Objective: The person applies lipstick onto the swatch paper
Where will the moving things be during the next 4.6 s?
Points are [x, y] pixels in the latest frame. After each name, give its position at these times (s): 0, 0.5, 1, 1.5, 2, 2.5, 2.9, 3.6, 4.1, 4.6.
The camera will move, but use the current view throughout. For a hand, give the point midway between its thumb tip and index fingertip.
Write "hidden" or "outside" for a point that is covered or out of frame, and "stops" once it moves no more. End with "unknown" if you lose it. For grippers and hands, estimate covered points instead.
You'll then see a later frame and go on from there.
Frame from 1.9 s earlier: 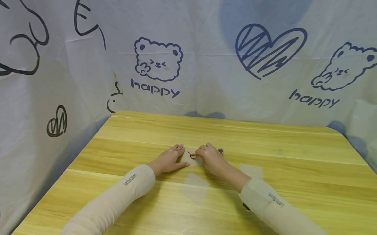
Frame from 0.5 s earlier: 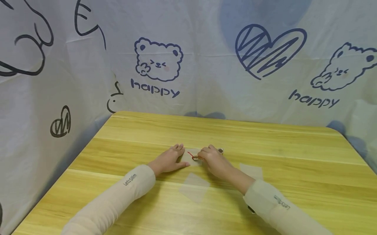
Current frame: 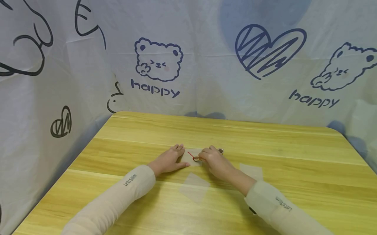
red lipstick in a gold tube: [199, 158] [200, 159] [202, 160] [203, 161] [204, 162] [205, 162] [205, 162] [209, 157] [208, 168] [207, 173]
right hand: [199, 157] [200, 158] [200, 159] [201, 159] [203, 160] [203, 161] [203, 161] [208, 154] [207, 166] [205, 171]

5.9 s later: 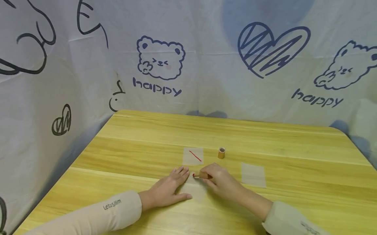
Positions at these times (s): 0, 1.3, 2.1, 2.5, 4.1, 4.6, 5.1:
right hand: [200, 174] [196, 176] [196, 176] [197, 176] [198, 180] stops

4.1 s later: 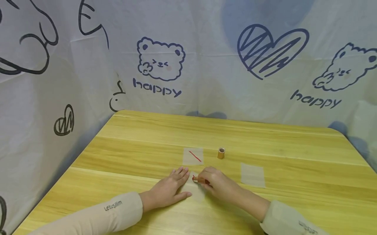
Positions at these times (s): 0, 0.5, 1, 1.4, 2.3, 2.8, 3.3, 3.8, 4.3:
red lipstick in a gold tube: [202, 180] [202, 181] [203, 182] [203, 183] [204, 185] [205, 187] stops
right hand: [198, 180] [198, 181] [199, 181] [199, 182] [200, 185] stops

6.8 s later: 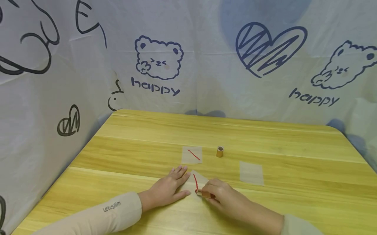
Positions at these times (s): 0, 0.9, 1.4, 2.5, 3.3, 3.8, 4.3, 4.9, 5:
red lipstick in a gold tube: [206, 194] [209, 188] [221, 178] [251, 170] [262, 169] stops
right hand: [201, 192] [205, 185] [217, 176] [245, 168] [255, 166] stops

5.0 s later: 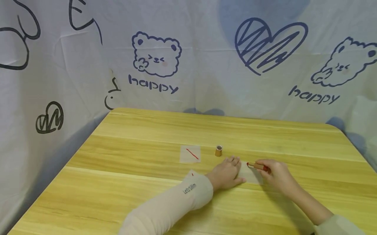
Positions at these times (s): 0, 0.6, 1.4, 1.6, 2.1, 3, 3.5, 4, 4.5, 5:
red lipstick in a gold tube: [259, 166] [259, 167] [259, 168] [258, 168] [258, 168] [258, 168] [259, 170] [259, 171] [259, 172] [259, 174]
right hand: [253, 164] [253, 165] [252, 166] [251, 166] [251, 166] [251, 167] [251, 169] [251, 170] [251, 171] [252, 173]

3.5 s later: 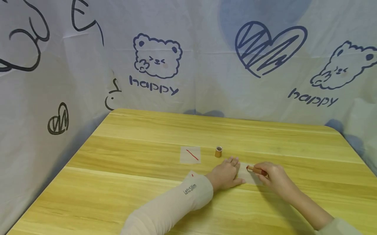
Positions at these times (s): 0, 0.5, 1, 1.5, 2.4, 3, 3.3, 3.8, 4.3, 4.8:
red lipstick in a gold tube: [257, 171] [257, 172] [258, 173] [258, 175] [258, 178] [259, 180] [259, 180] [259, 182] [259, 184] [260, 185]
right hand: [250, 170] [250, 171] [250, 172] [250, 174] [251, 177] [250, 179] [251, 180] [251, 181] stops

